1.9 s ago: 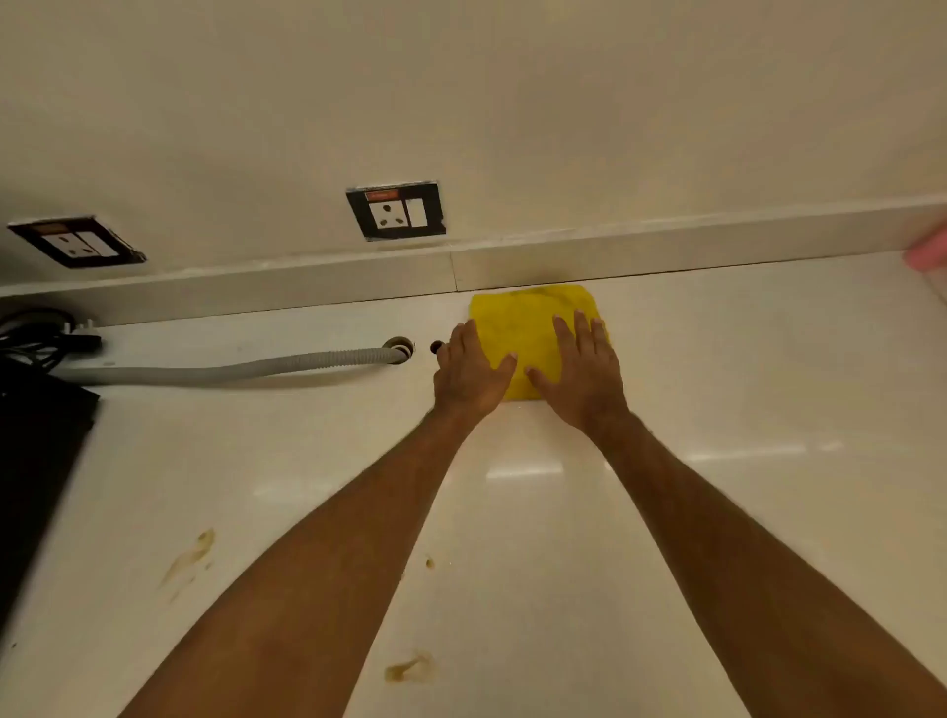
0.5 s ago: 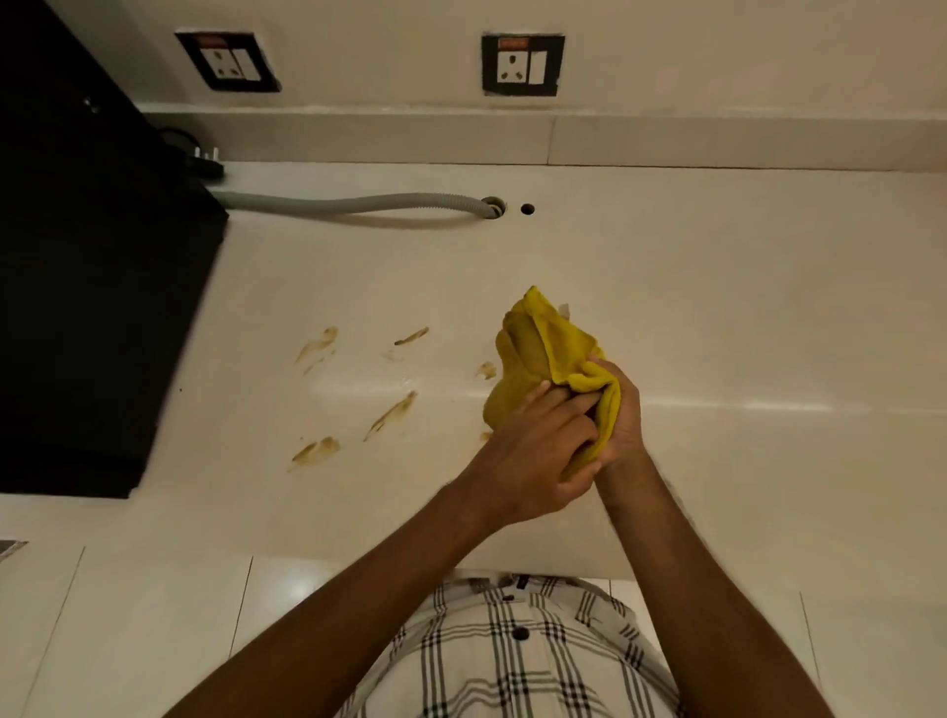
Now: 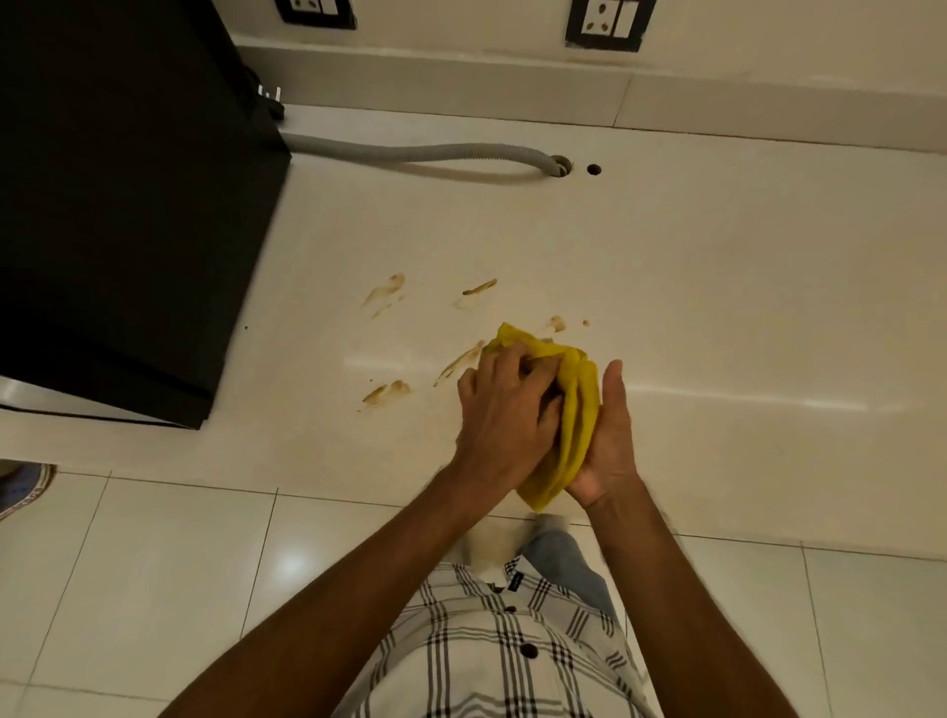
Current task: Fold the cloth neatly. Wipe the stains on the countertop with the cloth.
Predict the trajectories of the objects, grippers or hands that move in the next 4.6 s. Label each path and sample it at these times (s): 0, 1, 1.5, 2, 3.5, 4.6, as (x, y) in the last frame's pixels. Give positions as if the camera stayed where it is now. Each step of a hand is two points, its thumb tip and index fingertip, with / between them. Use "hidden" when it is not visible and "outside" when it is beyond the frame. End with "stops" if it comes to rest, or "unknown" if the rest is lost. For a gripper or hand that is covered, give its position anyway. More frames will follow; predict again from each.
yellow cloth: (550, 407) (493, 406) (438, 412) (402, 334) (467, 287) (519, 333)
left hand: (559, 389)/(552, 362) (347, 401)/(324, 373) (325, 394)/(308, 371) (313, 392)/(300, 368) (326, 394)/(305, 369) (398, 370)/(380, 336)
right hand: (581, 368)/(530, 364) (438, 451)/(479, 379) (396, 431)/(400, 385) (380, 355)/(381, 316) (429, 289)/(445, 258) (489, 344)/(503, 306)

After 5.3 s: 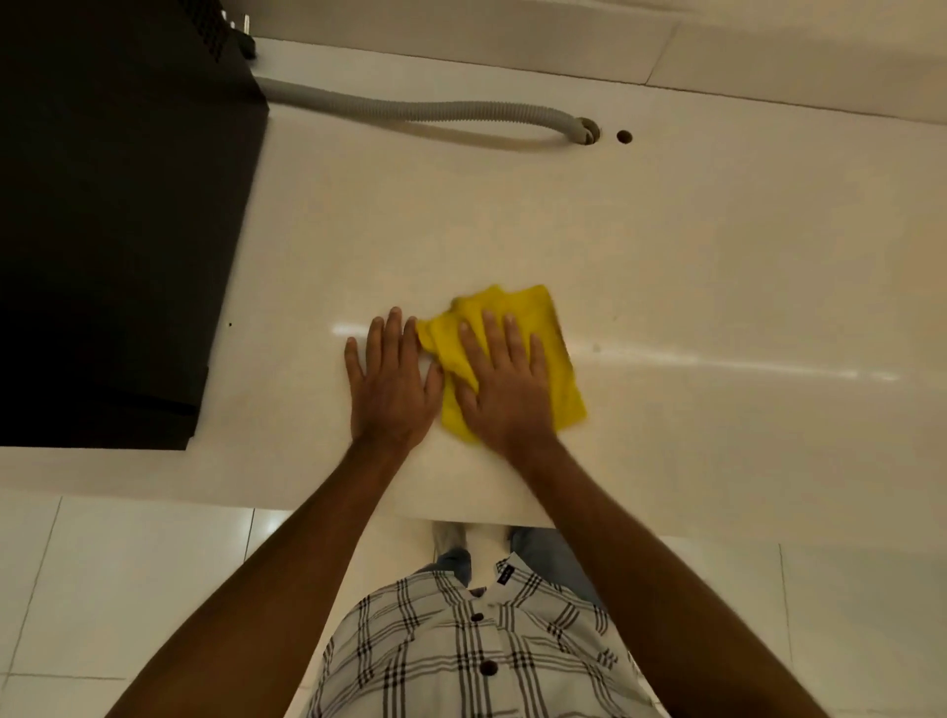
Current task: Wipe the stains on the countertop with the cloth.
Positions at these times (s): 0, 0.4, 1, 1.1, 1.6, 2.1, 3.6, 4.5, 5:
yellow cloth: (506, 360) (669, 316) (706, 329) (625, 304) (690, 340) (432, 263) (597, 328) (532, 461) (756, 418)
right hand: (462, 378)/(475, 325) (622, 299)/(656, 277) (662, 313)/(694, 293) (571, 297)/(604, 269) (649, 335)/(674, 304) (408, 287)/(408, 248) (554, 310)/(589, 285) (499, 482)/(513, 425) (709, 406)/(737, 375)

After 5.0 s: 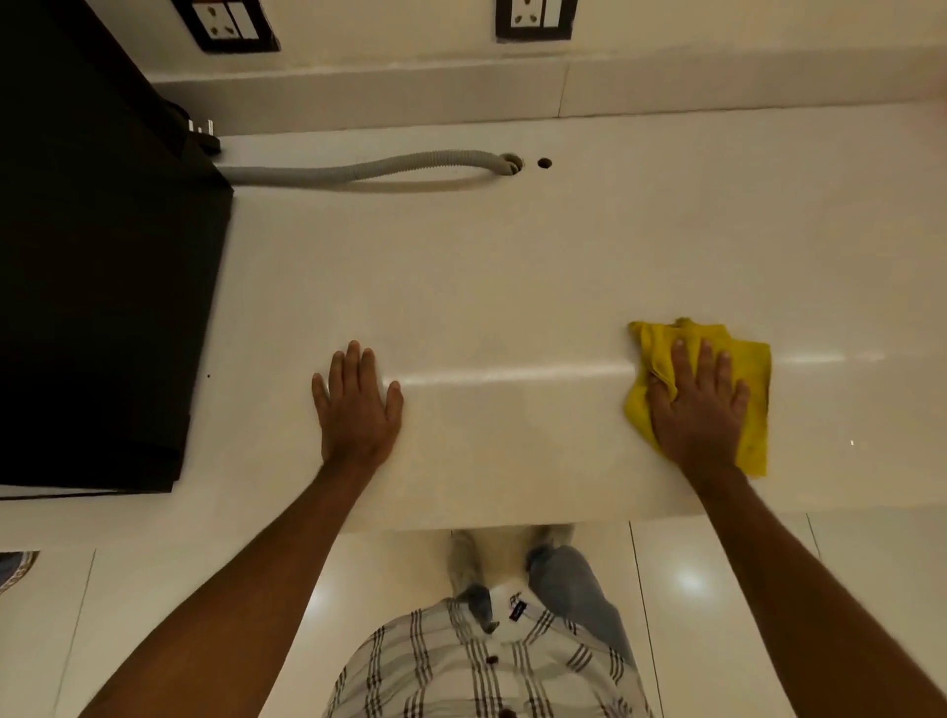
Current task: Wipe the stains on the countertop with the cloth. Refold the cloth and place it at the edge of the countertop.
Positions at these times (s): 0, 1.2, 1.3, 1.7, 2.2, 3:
yellow cloth: (701, 392) (668, 317) (655, 356) (423, 395) (611, 274) (716, 191)
left hand: (390, 386)/(363, 360) (385, 383)/(361, 357) (385, 384)/(363, 358) (336, 361)/(332, 345) (637, 239)/(628, 265) (698, 142)/(682, 145)
right hand: (654, 387)/(679, 355) (626, 308)/(650, 283) (600, 353)/(624, 326) (446, 373)/(424, 368) (624, 236)/(593, 233) (763, 179)/(752, 177)

